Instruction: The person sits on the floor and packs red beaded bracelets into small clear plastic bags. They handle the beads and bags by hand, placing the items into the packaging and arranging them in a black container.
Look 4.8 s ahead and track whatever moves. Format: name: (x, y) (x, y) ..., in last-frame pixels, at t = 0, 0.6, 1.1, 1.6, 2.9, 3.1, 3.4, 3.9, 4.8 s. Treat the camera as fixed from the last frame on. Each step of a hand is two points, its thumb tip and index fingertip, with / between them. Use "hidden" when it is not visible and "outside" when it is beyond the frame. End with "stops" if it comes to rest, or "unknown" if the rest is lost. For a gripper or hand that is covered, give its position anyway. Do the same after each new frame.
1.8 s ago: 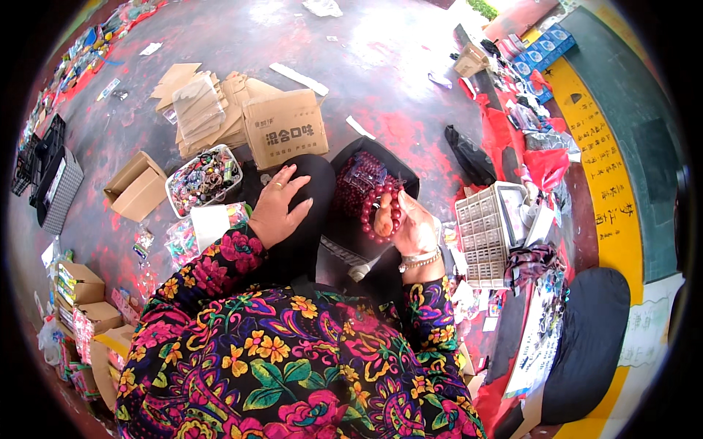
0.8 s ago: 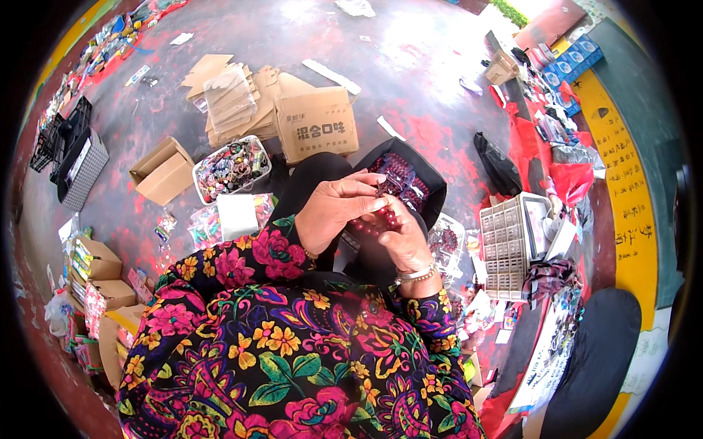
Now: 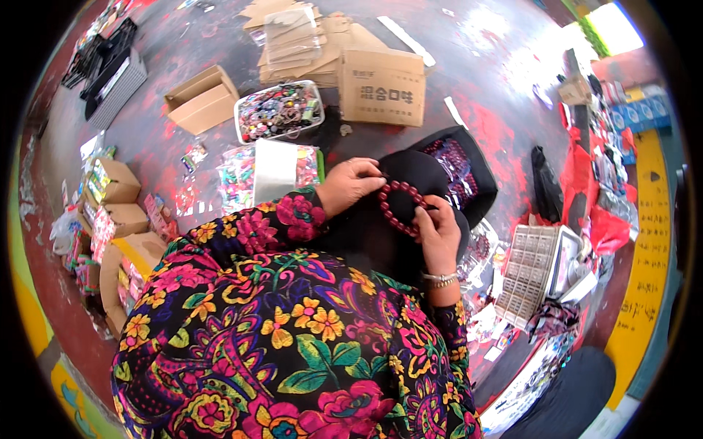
red beaded bracelet: (402, 209) (397, 198) (400, 206) (366, 228) (371, 234) stops
stack of clear plastic bags: (275, 171) (275, 171) (278, 178) (277, 181) (363, 118) (371, 130) (379, 145) (376, 148) (312, 142)
left hand: (381, 183)/(382, 179) (316, 151)/(317, 150) (272, 159)/(253, 161) (271, 160)/(260, 159) (322, 87)/(346, 88) (332, 96)/(357, 97) (346, 109)/(363, 107) (353, 150)/(362, 110) (288, 139)/(292, 100)
right hand: (419, 211)/(427, 200) (393, 218)/(398, 195) (392, 227)/(399, 202) (370, 245)/(371, 220) (440, 208)/(444, 190) (413, 151)/(430, 142) (412, 147)/(418, 149) (420, 147)/(415, 149) (415, 164)/(412, 166)

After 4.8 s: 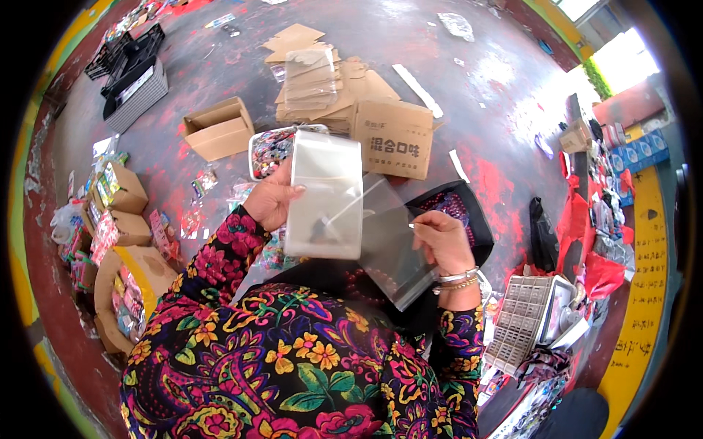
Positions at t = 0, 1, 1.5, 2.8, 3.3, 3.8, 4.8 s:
stack of clear plastic bags: (325, 195) (295, 219) (291, 218) (318, 205) stops
clear plastic bag: (390, 241) (440, 249) (439, 253) (430, 219) (429, 174) (463, 210) (495, 238)
left hand: (303, 190)/(309, 150) (285, 218)/(289, 193) (272, 213)/(267, 189) (417, 219)/(426, 218) (410, 189)/(420, 178) (416, 233)/(422, 232) (477, 227)/(491, 222)
right hand: (418, 224)/(416, 226) (462, 249)/(460, 249) (458, 253)/(456, 252) (469, 230)/(460, 227) (456, 236)/(449, 225) (482, 243)/(485, 240) (509, 260)/(511, 259)

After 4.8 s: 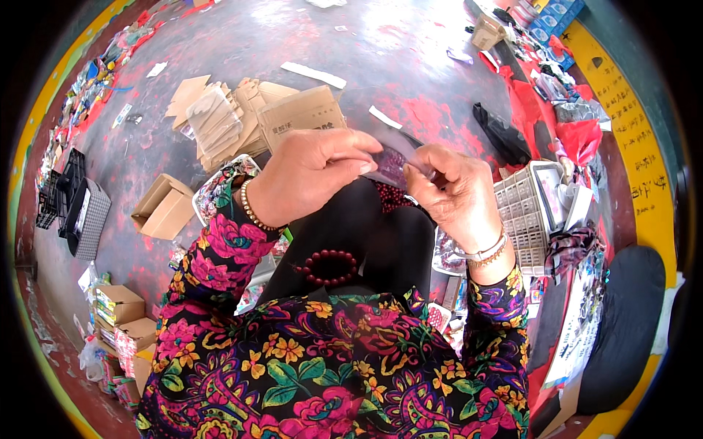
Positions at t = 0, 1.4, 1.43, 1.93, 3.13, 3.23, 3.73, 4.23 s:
clear plastic bag: (387, 162) (378, 181) (379, 179) (396, 188) (383, 202) (381, 199) (376, 201) (354, 123)
clear plastic bag: hidden (367, 180) (366, 178) (221, 197) hidden hidden hidden hidden
left hand: (360, 163)/(374, 151) (352, 164)/(369, 152) (345, 161)/(364, 150) (203, 197)/(215, 194) (207, 222)/(204, 220) (213, 203)/(215, 198) (377, 181)/(389, 150) (359, 158)/(374, 142)
right hand: (419, 174)/(418, 171) (420, 171)/(425, 176) (425, 166)/(428, 172) (462, 166)/(455, 171) (450, 170)/(443, 173) (442, 168)/(434, 170) (424, 179)/(415, 181) (452, 158)/(429, 147)

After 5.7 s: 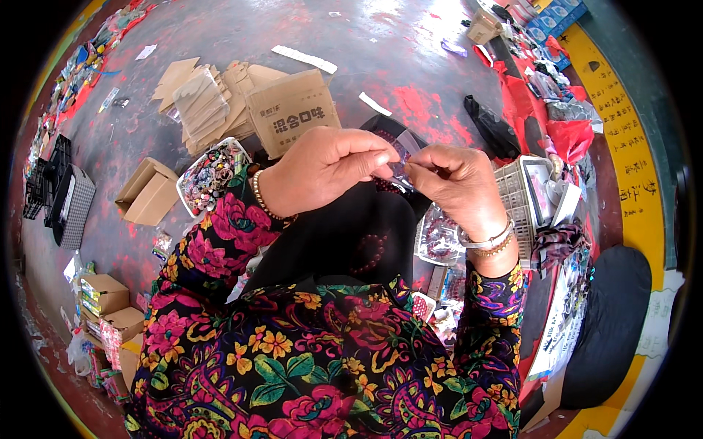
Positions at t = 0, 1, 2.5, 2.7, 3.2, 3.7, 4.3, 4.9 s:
red beaded bracelet: (369, 254) (369, 254) (401, 223) (464, 194) (511, 182) (469, 150) (428, 164) (410, 171)
clear plastic bag: (400, 162) (377, 154) (309, 137) (342, 132) (379, 174) (397, 189) (389, 201) (381, 192)
left hand: (382, 159)/(394, 160) (341, 140)/(358, 139) (270, 122)/(289, 111) (316, 106)/(333, 102) (372, 134)/(384, 141) (397, 173)/(404, 171) (394, 168)/(409, 173) (381, 139)/(400, 153)
right hand: (415, 170)/(413, 172) (413, 161)/(421, 145) (401, 223)/(400, 218) (454, 189)/(451, 184) (505, 171)/(510, 153) (455, 150)/(458, 130) (430, 161)/(423, 142) (432, 165)/(434, 150)

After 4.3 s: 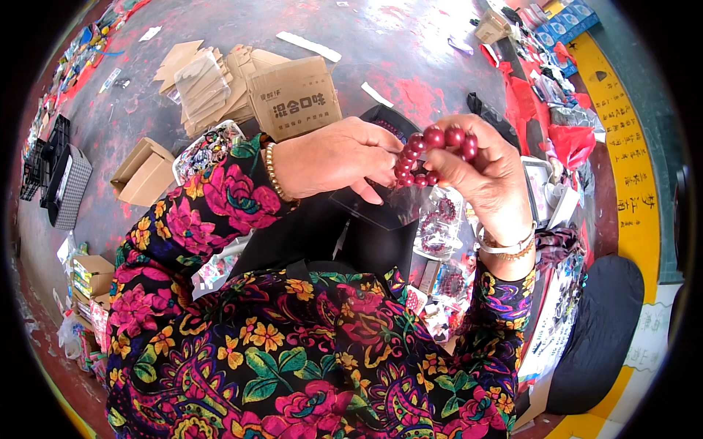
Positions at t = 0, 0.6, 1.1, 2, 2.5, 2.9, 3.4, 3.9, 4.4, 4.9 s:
red beaded bracelet: (435, 157) (414, 163) (397, 179) (388, 174) (397, 160) (387, 160) (384, 165) (372, 161) (359, 171) (348, 183)
clear plastic bag: (390, 192) (383, 182) (383, 182) (390, 150) (396, 155) (387, 155) (382, 157) (371, 158) (359, 155) (351, 169)
left hand: (398, 158)/(412, 165) (387, 128)/(404, 143) (388, 120)/(405, 130) (364, 74)/(390, 98) (371, 141)/(392, 146) (362, 146)/(380, 144) (363, 157)/(374, 149) (355, 151)/(373, 135) (349, 148)/(359, 143) (342, 137)/(359, 133)
right hand: (436, 154)/(430, 134) (437, 158)/(440, 143) (440, 162)/(444, 149) (419, 179)/(400, 161) (426, 169)/(409, 162) (414, 176)/(406, 170) (405, 178)/(403, 168) (387, 193)/(383, 187) (383, 193)/(377, 187) (371, 207)/(366, 200)

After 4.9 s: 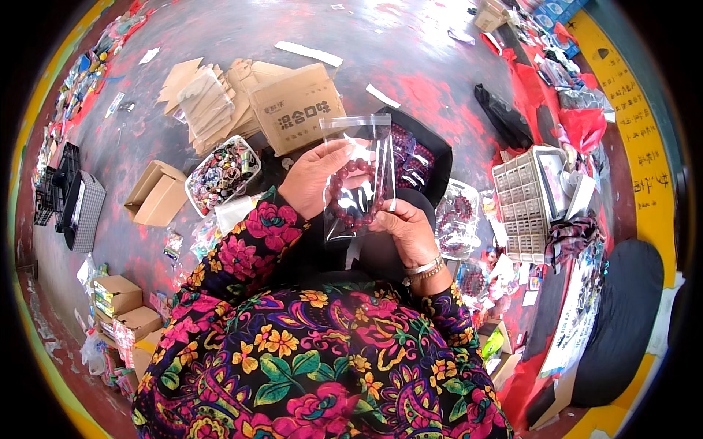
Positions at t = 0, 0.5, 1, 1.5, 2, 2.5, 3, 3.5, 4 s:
red beaded bracelet: (355, 193) (357, 198) hidden hidden hidden (354, 227) (355, 218) (339, 209) (347, 211)
clear plastic bag: (357, 178) (359, 181) (376, 191) (378, 195) (381, 199) (364, 212) (360, 201) (342, 190) (350, 194)
thin adhesive backing strip: hidden hidden hidden hidden hidden (422, 161) (439, 153) (476, 206) hidden
left hand: (345, 147)/(362, 142) (343, 146)/(361, 132) (384, 180)/(399, 140) (389, 191)/(410, 153) (382, 187)/(405, 152) (379, 179)/(406, 157) (355, 159)/(380, 151) (322, 144)/(342, 133) (330, 147)/(348, 134)
right hand: (381, 214)/(376, 207) (408, 196)/(411, 185) (389, 173)/(388, 156) (400, 193)/(399, 178) (413, 170)/(411, 170) (441, 152)/(441, 152) (481, 149)/(472, 147) (482, 205)/(480, 205) (444, 224)/(443, 226)

